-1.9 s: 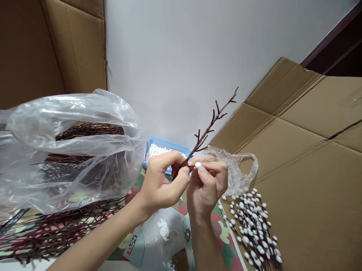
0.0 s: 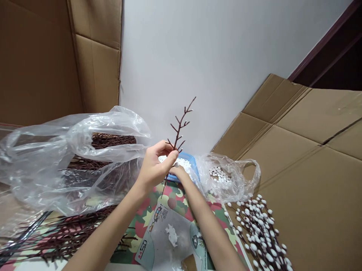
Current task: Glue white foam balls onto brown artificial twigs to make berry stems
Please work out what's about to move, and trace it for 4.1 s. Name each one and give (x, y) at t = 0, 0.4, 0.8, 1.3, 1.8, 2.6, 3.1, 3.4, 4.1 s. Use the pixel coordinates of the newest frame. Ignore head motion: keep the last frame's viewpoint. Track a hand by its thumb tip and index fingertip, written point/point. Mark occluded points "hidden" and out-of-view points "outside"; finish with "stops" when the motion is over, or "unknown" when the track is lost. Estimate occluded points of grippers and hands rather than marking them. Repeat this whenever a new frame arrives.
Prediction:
brown artificial twig: (174, 151) (177, 153) (190, 161) (177, 155) (176, 155) (181, 158) (187, 161) stops
left hand: (177, 152)/(176, 156) (181, 156)/(179, 160) (196, 166)/(191, 172) (184, 155)/(178, 161) (182, 153)/(176, 159) (189, 159)/(183, 163) (193, 165)/(187, 170) stops

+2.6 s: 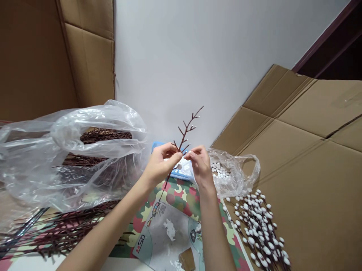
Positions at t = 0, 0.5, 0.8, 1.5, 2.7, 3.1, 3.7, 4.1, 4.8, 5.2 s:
brown artificial twig: (178, 153) (183, 156) (184, 158) (185, 158) (188, 160) (189, 162) (190, 164) (189, 164) (201, 165) (201, 168)
white foam ball: hidden (199, 157) (197, 158) (195, 159) (200, 164) (201, 166) (202, 168) (203, 169) (210, 168) (211, 172)
left hand: (185, 154)/(179, 159) (189, 160)/(183, 165) (188, 160)/(184, 166) (188, 160)/(185, 165) (193, 162)/(191, 169) (193, 163)/(194, 171) (195, 167)/(196, 174) (194, 168)/(194, 173) (196, 171)/(202, 170) (197, 175)/(205, 176)
right hand: (191, 151)/(191, 152) (199, 157)/(201, 158) (198, 159)/(199, 159) (196, 160)/(198, 161) (201, 165)/(203, 170) (202, 167)/(205, 171) (204, 170)/(206, 175) (205, 171)/(209, 174) (209, 169)/(214, 171) (213, 175)/(217, 180)

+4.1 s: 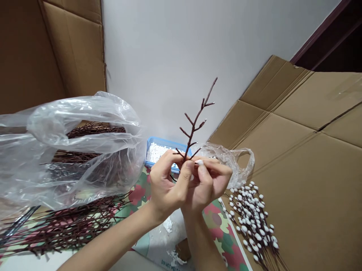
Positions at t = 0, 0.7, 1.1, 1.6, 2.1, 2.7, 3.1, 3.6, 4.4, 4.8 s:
brown artificial twig: (185, 158) (198, 158) (197, 161) (189, 151) (179, 146) (187, 150) (178, 145) (181, 151) (183, 154) (185, 156)
white foam ball: (199, 163) (207, 162) (207, 165) (201, 157) (192, 148) (195, 154) hidden hidden (191, 164) (192, 165)
left hand: (190, 161)/(190, 167) (192, 164)/(198, 164) (193, 169)/(202, 169) (188, 159)/(191, 162) (183, 150)/(183, 154) (191, 153)/(189, 155) (184, 148)/(182, 152) (188, 151)/(184, 158) (194, 154)/(187, 161) (195, 157)/(188, 162)
right hand: (201, 164)/(205, 167) (206, 162)/(211, 165) (209, 169)/(214, 173) (216, 160)/(216, 159) (229, 152)/(222, 151) (194, 154)/(192, 159) unknown

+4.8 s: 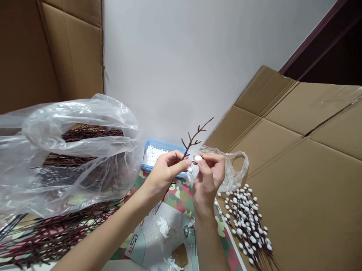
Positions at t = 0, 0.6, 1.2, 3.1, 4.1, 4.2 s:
brown artificial twig: (183, 160) (181, 161) (183, 162) (168, 158) (171, 175) (170, 175)
white foam ball: (198, 158) (195, 159) (196, 158) (180, 154) hidden hidden
left hand: (193, 161)/(186, 166) (192, 160)/(185, 166) (195, 160)/(186, 168) (174, 153)/(171, 158) (179, 166)/(178, 169) (179, 166)/(178, 169)

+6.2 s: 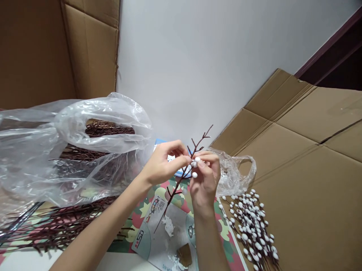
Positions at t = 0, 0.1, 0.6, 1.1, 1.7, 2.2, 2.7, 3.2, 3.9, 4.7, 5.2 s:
brown artificial twig: (183, 175) (186, 175) (186, 169) (186, 172) (188, 174) (175, 170) (163, 154) (178, 171) (181, 176) (182, 178) (184, 178)
white foam ball: hidden hidden hidden hidden (189, 187) (186, 187) (183, 186) (180, 186) hidden hidden hidden
white foam ball: hidden hidden hidden hidden hidden hidden hidden (208, 155) (208, 161) (207, 165) (207, 165)
left hand: (191, 158)/(189, 161) (193, 162)/(192, 167) (190, 162)/(193, 168) (192, 163)/(194, 167) (176, 143)/(179, 151) (192, 153)/(188, 156) (175, 138)/(172, 143) (196, 157)/(187, 163) (201, 162)/(190, 167) (202, 164)/(193, 168) (203, 164)/(195, 170)
right hand: (198, 160)/(198, 163) (202, 160)/(202, 163) (201, 162)/(200, 166) (200, 161)/(199, 165) (203, 160)/(202, 163) (191, 162)/(188, 163) (167, 159)/(170, 157) (208, 155)/(208, 158) (208, 162)/(210, 167) (208, 164)/(209, 171) (207, 166)/(208, 170)

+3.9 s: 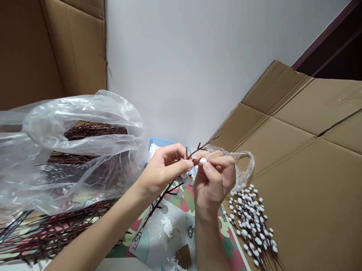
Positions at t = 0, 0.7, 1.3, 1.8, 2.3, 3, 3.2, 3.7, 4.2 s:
brown artificial twig: (175, 178) (175, 180) (178, 180) (158, 158) (164, 171) (175, 174) stops
white foam ball: (203, 160) (203, 164) (202, 164) (176, 132) (190, 149) (196, 164) (195, 165) hidden hidden
white foam ball: hidden hidden hidden hidden hidden (202, 159) (199, 159) (196, 160) (193, 160)
left hand: (196, 161)/(185, 168) (197, 163)/(187, 169) (198, 164)/(190, 171) (171, 139)/(169, 142) (184, 151)/(181, 156) (192, 160)/(187, 168) (191, 161)/(186, 169) stops
right hand: (204, 161)/(206, 166) (204, 163)/(204, 171) (202, 165)/(204, 171) (167, 154)/(169, 154) (180, 141)/(180, 147) (205, 161)/(205, 162) (201, 160)/(201, 162) (197, 161)/(195, 162) (196, 162)/(194, 165)

